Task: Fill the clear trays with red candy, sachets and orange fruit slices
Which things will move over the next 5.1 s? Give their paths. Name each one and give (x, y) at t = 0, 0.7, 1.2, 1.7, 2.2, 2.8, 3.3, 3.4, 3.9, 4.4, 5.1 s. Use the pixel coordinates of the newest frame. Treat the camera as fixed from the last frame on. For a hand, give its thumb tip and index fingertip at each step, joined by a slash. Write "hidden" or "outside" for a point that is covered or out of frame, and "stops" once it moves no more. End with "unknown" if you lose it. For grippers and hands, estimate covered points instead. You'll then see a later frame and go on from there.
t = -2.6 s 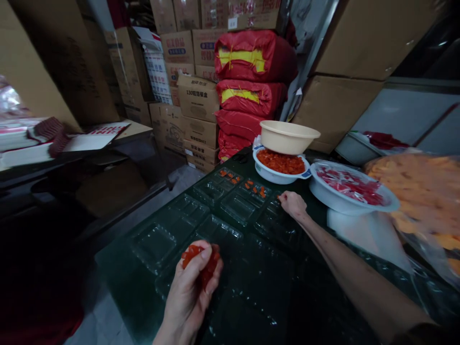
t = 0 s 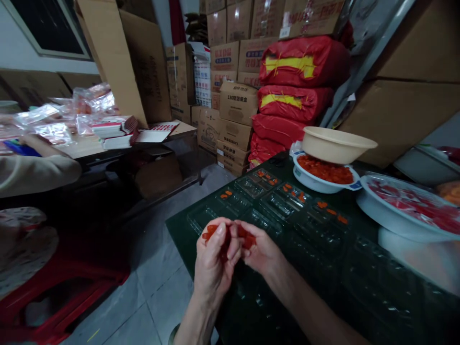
handful of red candy: (218, 239) (191, 242) (198, 245) (197, 246) (198, 247) (221, 259) (226, 261) (229, 261) (221, 265) (221, 262) (227, 270)
left hand: (225, 225)/(231, 223) (205, 233)/(209, 235) (211, 236)/(214, 237) (210, 238)/(213, 239) (212, 239)/(214, 240) (220, 239)/(231, 238) (229, 243)/(233, 243) (231, 244)/(234, 243) (224, 244)/(224, 251) (224, 244)/(225, 250) (231, 252)/(234, 250)
right hand: (240, 221)/(236, 224) (235, 199)/(235, 194) (241, 196)/(242, 201) (239, 194)/(243, 202) (243, 188)/(244, 198) (250, 211)/(256, 217) (263, 212)/(259, 212) (258, 211)/(256, 211) (246, 229)/(249, 234) (255, 214)/(255, 217) (269, 221)/(277, 225)

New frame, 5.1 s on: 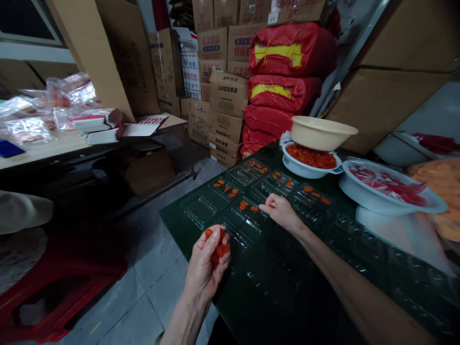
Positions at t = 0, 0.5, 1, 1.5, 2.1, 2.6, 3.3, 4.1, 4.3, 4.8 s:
handful of red candy: (218, 246) (228, 254) (229, 254) (243, 261) (250, 260) (252, 264) (255, 272) (258, 275) (258, 274) (263, 275)
left hand: (221, 231)/(224, 230) (229, 235)/(232, 234) (231, 238)/(233, 236) (247, 242)/(248, 240) (258, 241)/(259, 243) (258, 245)/(259, 247) (261, 251)/(260, 250) (264, 255)/(264, 253) (264, 255)/(263, 252) (267, 255)/(268, 254)
right hand: (258, 205)/(265, 209) (258, 217)/(264, 213) (264, 207)/(268, 211) (296, 229)/(290, 221) (295, 224)/(292, 214) (284, 225)/(287, 217) (303, 232)/(294, 212) (297, 230)/(299, 233) (296, 232)/(296, 236) (308, 236)/(304, 237)

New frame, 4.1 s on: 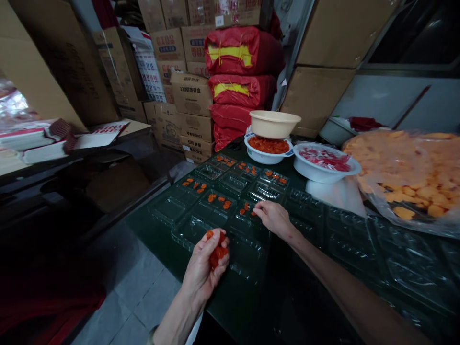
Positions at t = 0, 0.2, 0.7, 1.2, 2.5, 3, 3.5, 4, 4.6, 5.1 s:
handful of red candy: (217, 250) (216, 250) (221, 250) (269, 256) (224, 233) (229, 235) (232, 236) (229, 238) (229, 243) (226, 235)
left hand: (221, 233)/(223, 232) (220, 232)/(222, 232) (223, 232)/(226, 232) (280, 254)/(285, 248) (226, 213)/(233, 218) (233, 219)/(236, 218) (238, 218)/(239, 219) (235, 221)/(236, 220) (237, 221)/(236, 225) unknown
right hand: (256, 209)/(257, 211) (258, 211)/(258, 214) (265, 212)/(261, 213) (269, 240)/(262, 242) (260, 213)/(260, 219) (270, 211)/(273, 217) (299, 184)/(304, 189) (294, 194)/(298, 189) (295, 197)/(295, 195) (298, 184)/(299, 186)

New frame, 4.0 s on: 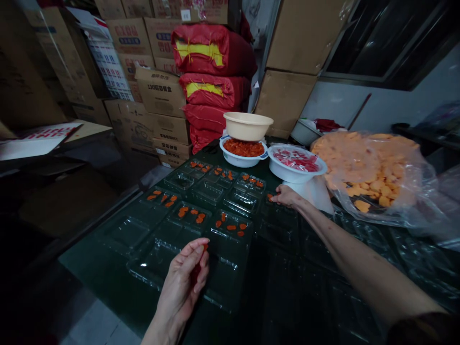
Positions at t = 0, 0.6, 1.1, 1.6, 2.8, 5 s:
handful of red candy: (197, 267) (196, 275) (194, 264) (191, 254) (202, 256) hidden
right hand: (270, 200)/(273, 194) (272, 202)/(271, 200) (273, 189)/(274, 192) (269, 169)/(267, 172) (284, 193)/(287, 196) (297, 211)/(296, 209)

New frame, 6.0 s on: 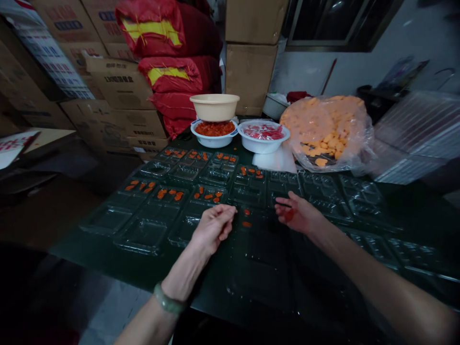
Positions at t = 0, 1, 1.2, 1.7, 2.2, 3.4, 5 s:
handful of red candy: (227, 225) (232, 227) (241, 228) (262, 230) hidden hidden hidden
left hand: (238, 211)/(237, 213) (247, 221)/(244, 218) (260, 225)/(259, 228) (265, 215)/(269, 217) (306, 193)/(313, 191) (206, 115)/(207, 110) (217, 112)/(214, 112)
right hand: (285, 194)/(277, 201) (271, 226)/(259, 208) (276, 222)/(271, 207) (278, 236)/(273, 222) unknown

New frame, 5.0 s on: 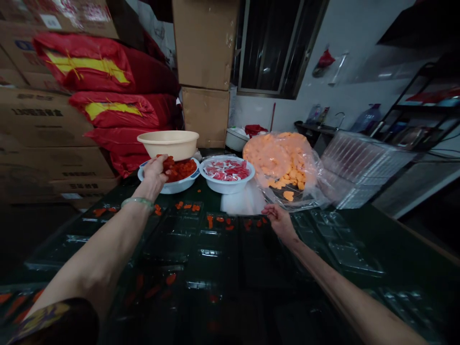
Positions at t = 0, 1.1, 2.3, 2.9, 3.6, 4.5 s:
handful of red candy: (167, 166) (262, 233) (198, 288) (241, 294) (292, 260) (247, 259)
left hand: (169, 156)/(166, 157) (264, 214)/(257, 215) (200, 258)/(210, 266) (240, 259)/(246, 274) (298, 241)/(289, 240) (251, 236)/(246, 239)
right hand: (267, 216)/(266, 210) (266, 234)/(256, 236) (295, 201)/(293, 205) (306, 204)/(307, 206) (301, 231)/(290, 234) (304, 215)/(306, 213)

